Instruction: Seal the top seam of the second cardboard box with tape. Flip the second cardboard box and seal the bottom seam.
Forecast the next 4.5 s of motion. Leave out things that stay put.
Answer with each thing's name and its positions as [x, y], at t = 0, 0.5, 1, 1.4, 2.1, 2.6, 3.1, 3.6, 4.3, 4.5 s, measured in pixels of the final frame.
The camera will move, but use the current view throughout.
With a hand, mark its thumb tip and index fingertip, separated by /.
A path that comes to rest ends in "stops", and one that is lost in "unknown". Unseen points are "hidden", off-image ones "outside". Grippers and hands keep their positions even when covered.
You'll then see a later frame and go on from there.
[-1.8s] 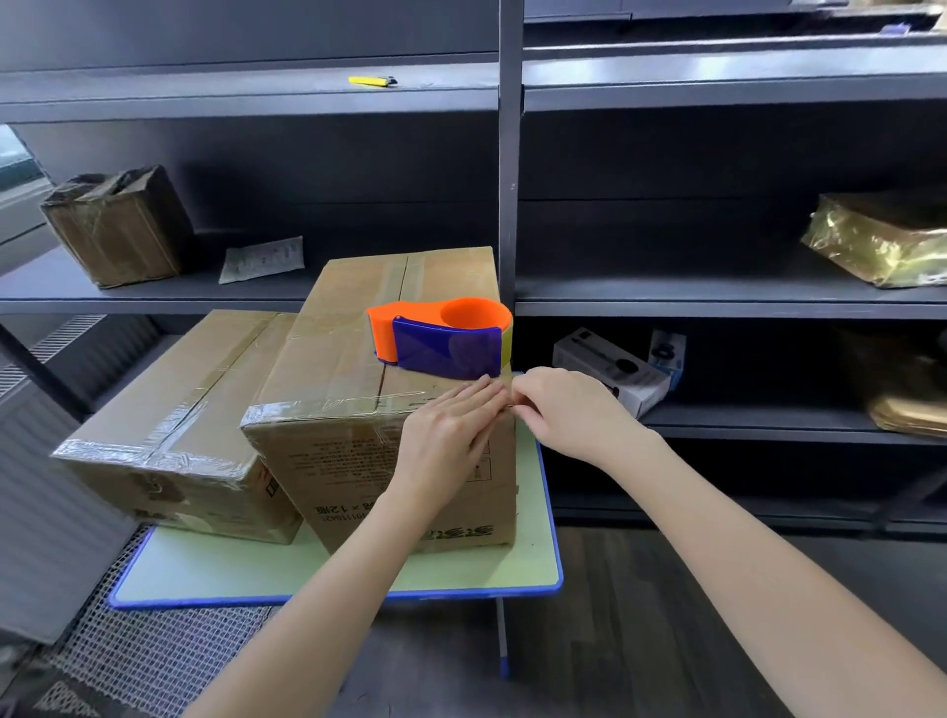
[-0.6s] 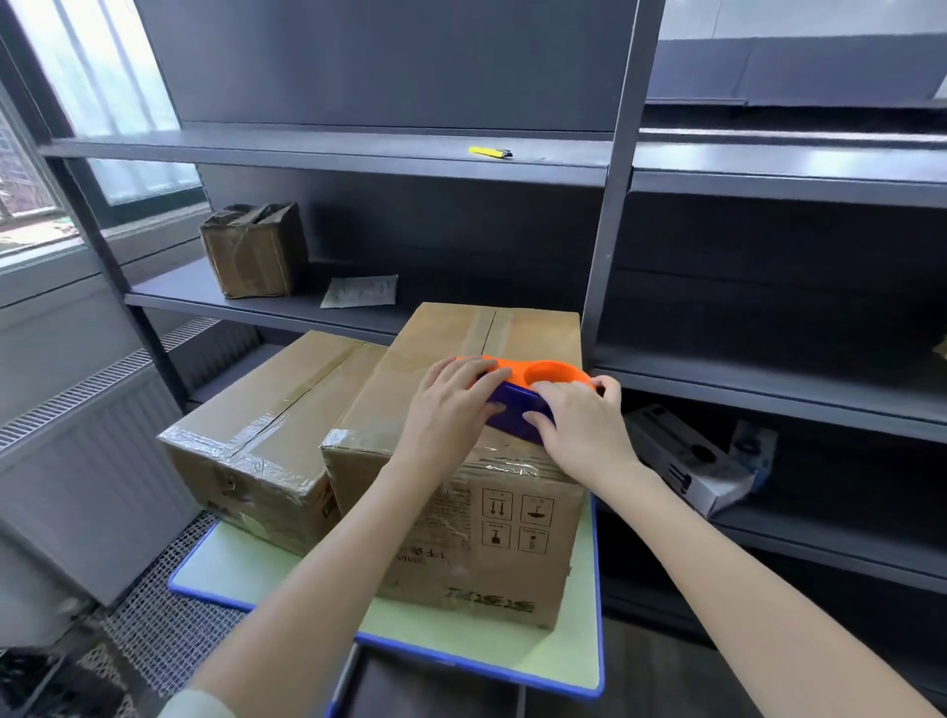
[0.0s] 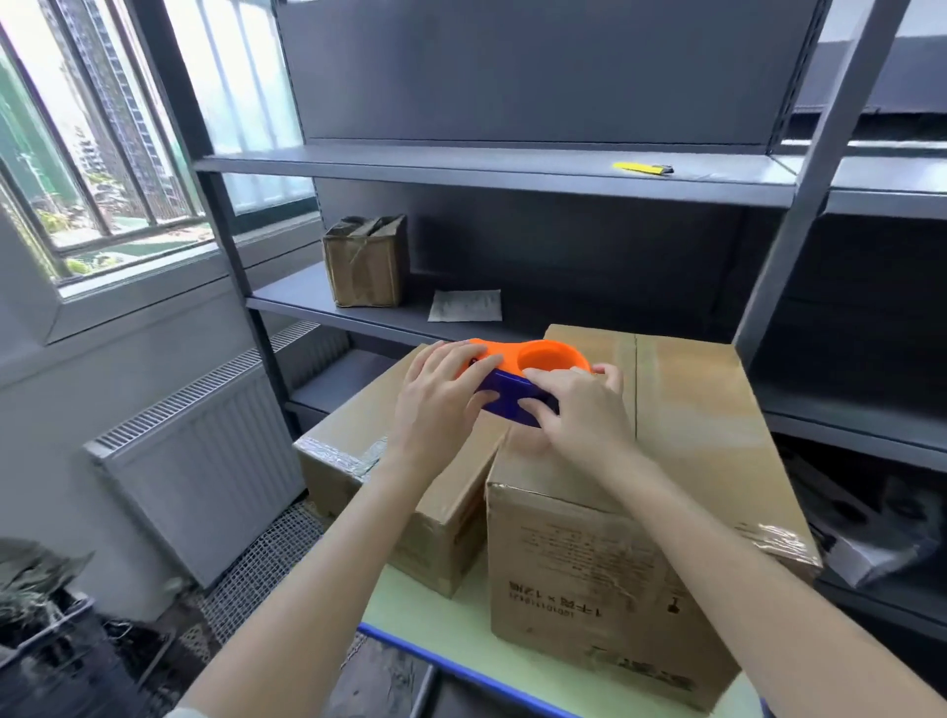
orange and blue tape dispenser: [518, 376] [378, 403] [386, 429] [393, 434] stops
large cardboard box with green stripe and printed text: [636, 503] [636, 503] [636, 503] [636, 503] [623, 497] [636, 494] [680, 504] [733, 537] [733, 555] [731, 557]
left hand: [486, 392]/[486, 362] [356, 412]/[362, 398] [368, 442]/[373, 427] [395, 402]/[405, 393] [594, 492]/[590, 429] [588, 513]/[585, 424] [746, 540]/[766, 423] [706, 597]/[716, 469] [753, 635]/[757, 522] [715, 612]/[710, 490]
right hand: [525, 387]/[517, 365] [379, 410]/[375, 403] [385, 439]/[387, 436] [403, 384]/[404, 372] [617, 478]/[645, 438] [623, 526]/[642, 441] [747, 567]/[800, 472] [848, 607]/[886, 489] outside outside

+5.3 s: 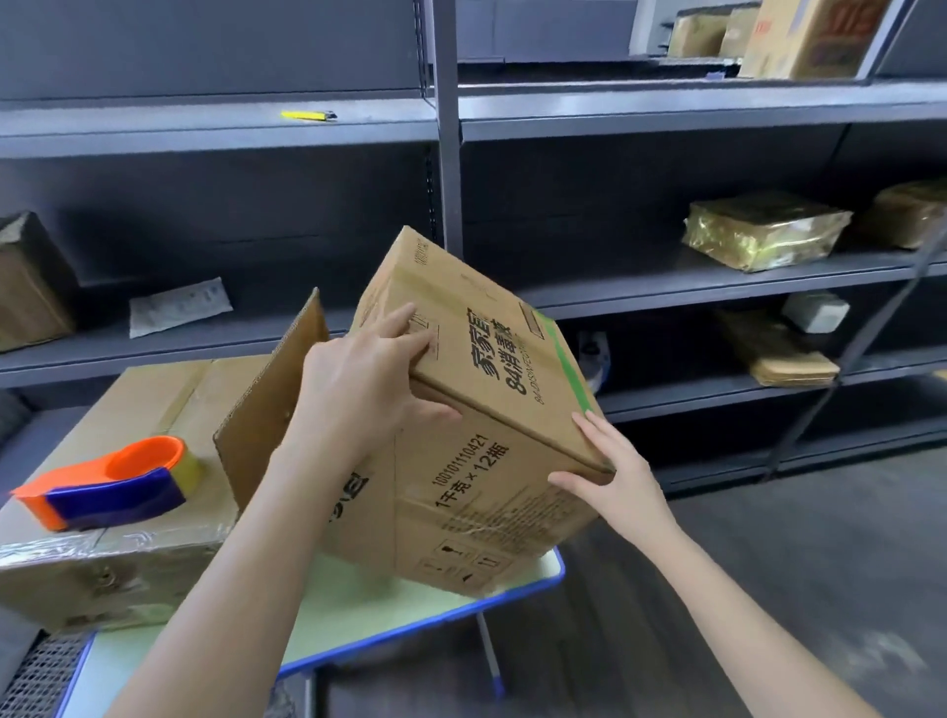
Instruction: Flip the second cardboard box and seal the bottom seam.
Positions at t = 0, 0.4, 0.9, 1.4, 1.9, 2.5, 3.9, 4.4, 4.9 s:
large cardboard box with green stripe and printed text: [451, 422] [431, 416] [446, 410] [445, 412] [451, 416] [431, 427] [437, 450] [440, 432] [453, 431]
left hand: [467, 407]/[443, 318] [519, 430]/[493, 385] [540, 453]/[546, 362] [503, 410]/[484, 401] [399, 401]/[375, 367] [357, 400]/[371, 382] [478, 469]/[461, 382] [397, 391]/[364, 354] [341, 381]/[342, 359]
right hand: [546, 475]/[569, 407] [526, 491]/[546, 412] [512, 469]/[551, 357] [500, 465]/[518, 387] [401, 449]/[409, 400] [391, 447]/[429, 382] [475, 464]/[457, 387] [447, 427]/[429, 381] [361, 392]/[353, 370]

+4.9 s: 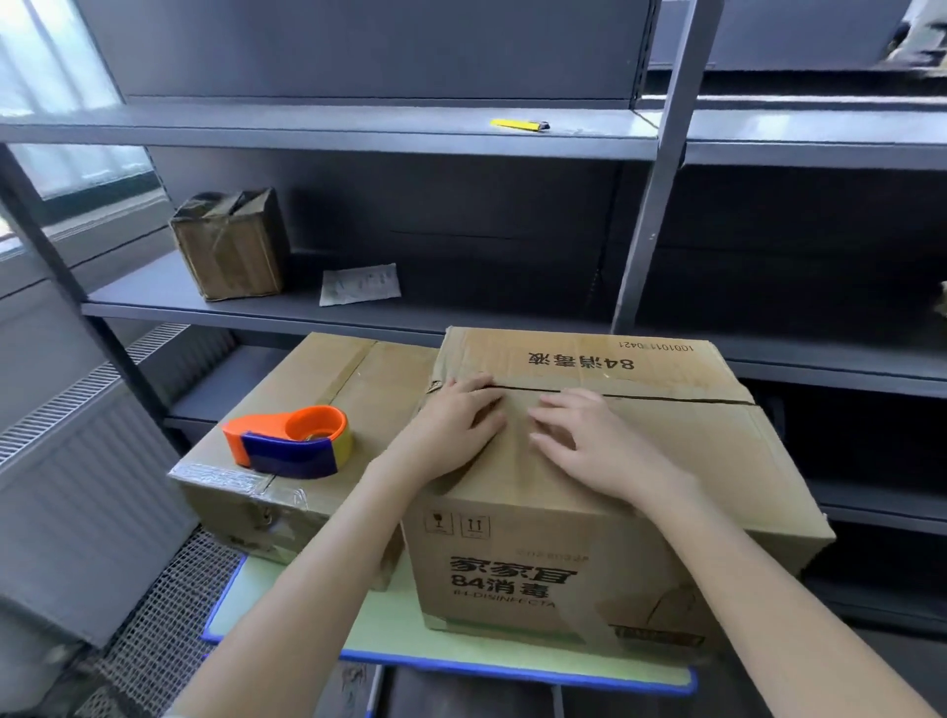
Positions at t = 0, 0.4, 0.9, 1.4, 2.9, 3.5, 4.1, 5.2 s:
orange and blue tape dispenser: [290, 441] [271, 439] [302, 442] [325, 410] [546, 369] [526, 351] [516, 347] [602, 364]
left hand: [505, 408]/[507, 383] [330, 427]/[335, 396] [292, 459]/[289, 400] [316, 424]/[310, 372] [477, 341]/[491, 352] [474, 368]/[478, 372] [458, 344]/[456, 349] [411, 366]/[409, 370]
right hand: [527, 429]/[519, 400] [389, 397]/[387, 365] [398, 403]/[389, 402] [379, 409]/[386, 371] [565, 377]/[536, 305] [552, 364]/[534, 297] [523, 343]/[509, 280] [623, 344]/[574, 301]

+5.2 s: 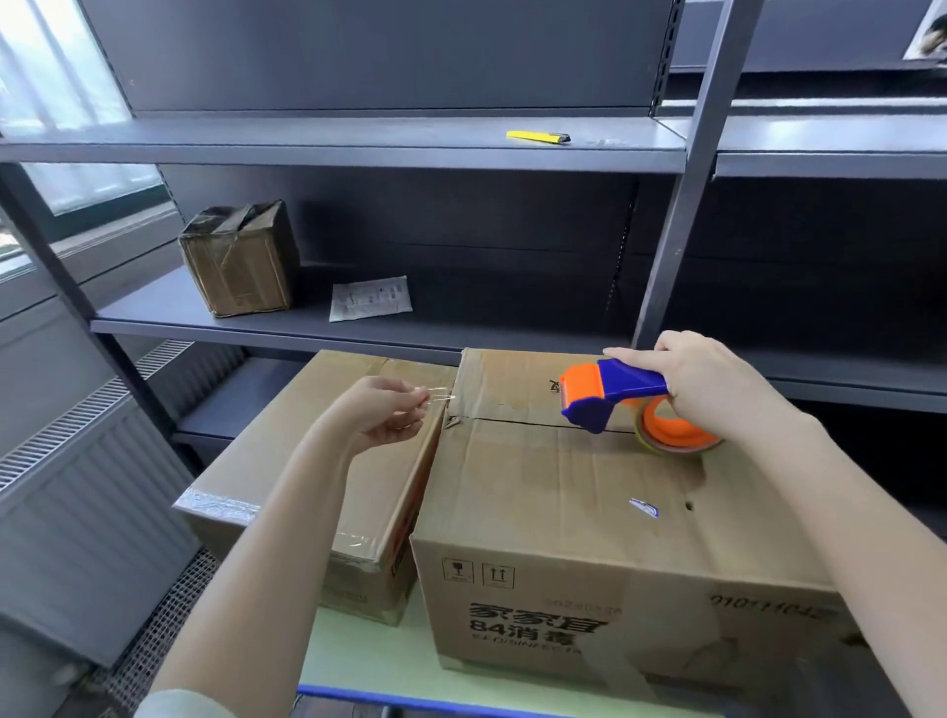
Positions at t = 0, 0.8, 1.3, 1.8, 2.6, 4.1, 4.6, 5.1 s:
orange and blue tape dispenser: [633, 397] [612, 403] [608, 408] [610, 405] [606, 412] [744, 401] [763, 412] [756, 414]
left hand: [428, 396]/[426, 401] [439, 429]/[433, 442] [447, 442]/[435, 463] [448, 408]/[448, 431] [597, 467]/[546, 412] [597, 465]/[543, 394] [694, 480]/[628, 402] [742, 485]/[662, 407]
right hand: [656, 375]/[602, 329] [621, 375]/[579, 329] [610, 388]/[576, 332] [611, 395]/[582, 334] [607, 388]/[575, 339] [764, 365]/[693, 336] [772, 375]/[708, 344] [756, 378]/[699, 345]

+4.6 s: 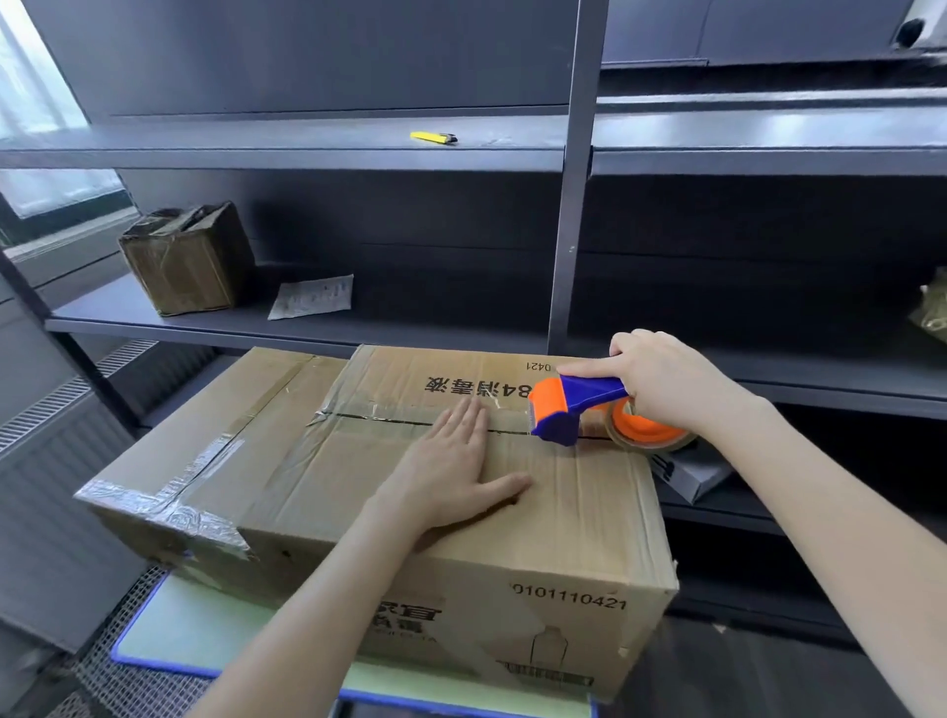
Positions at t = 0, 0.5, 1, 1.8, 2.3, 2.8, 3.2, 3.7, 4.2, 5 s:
orange and blue tape dispenser: [599, 406] [598, 409] [566, 411] [665, 415] [749, 429] [731, 466] [717, 485] [717, 413] [591, 378] [474, 417]
left hand: [524, 471]/[483, 396] [567, 477]/[516, 401] [520, 480]/[486, 398] [607, 484]/[552, 394] [601, 488]/[550, 398] [621, 466]/[609, 395] [624, 473]/[622, 421] [638, 479]/[601, 483] [524, 431]/[541, 419] [344, 425]/[359, 391]
right hand: [610, 369]/[549, 339] [595, 372]/[541, 340] [554, 373]/[504, 341] [640, 388]/[585, 349] [752, 395]/[673, 361] [699, 425]/[641, 399] [684, 447]/[642, 426] [668, 422]/[689, 356] [578, 429]/[603, 346] [405, 469]/[417, 418]

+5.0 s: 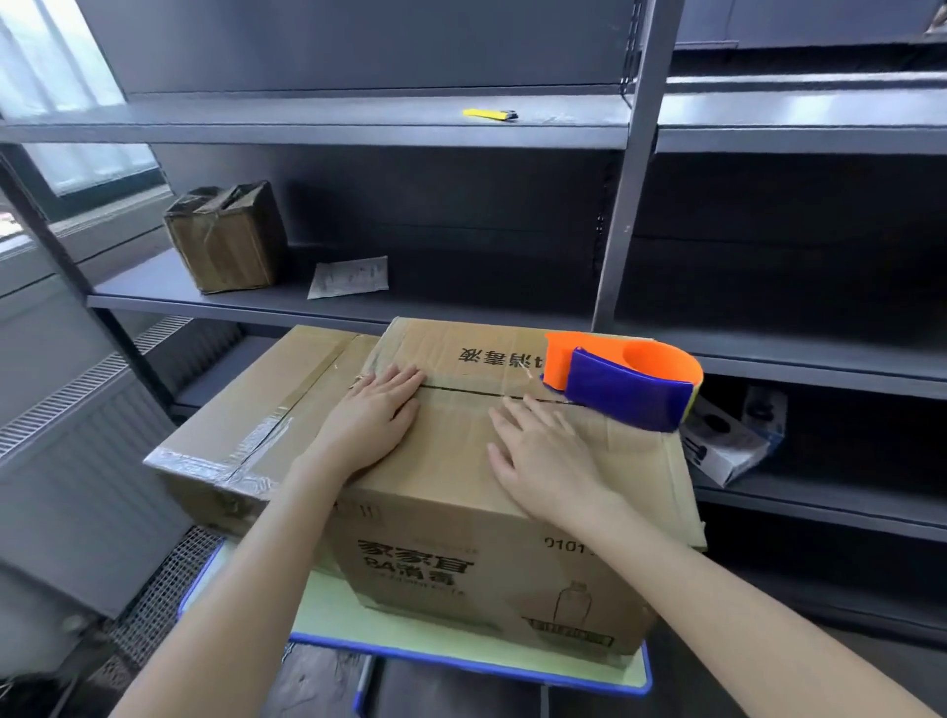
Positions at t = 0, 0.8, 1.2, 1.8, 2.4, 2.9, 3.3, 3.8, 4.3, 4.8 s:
orange and blue tape dispenser: [621, 379] [621, 379] [621, 379] [621, 379] [621, 379] [621, 379] [621, 379] [524, 258] [585, 214] [641, 323]
large cardboard box with green stripe and printed text: [511, 474] [537, 480] [553, 494] [534, 490] [535, 468] [530, 473] [536, 466] stops
left hand: [415, 394]/[426, 363] [438, 419]/[434, 383] [440, 428]/[463, 398] [434, 444]/[453, 419] [518, 451]/[497, 439] [510, 407]/[499, 405] [496, 333]/[482, 318] [502, 315]/[498, 313] [487, 293]/[504, 298] [509, 352]/[514, 363]
right hand: [485, 435]/[490, 388] [476, 546]/[465, 443] [447, 512]/[487, 435] [417, 578]/[463, 444] [592, 525]/[542, 428] [495, 508]/[516, 402] [553, 360]/[543, 333] [545, 311]/[532, 276] [557, 327]/[552, 253] [581, 361]/[559, 304]

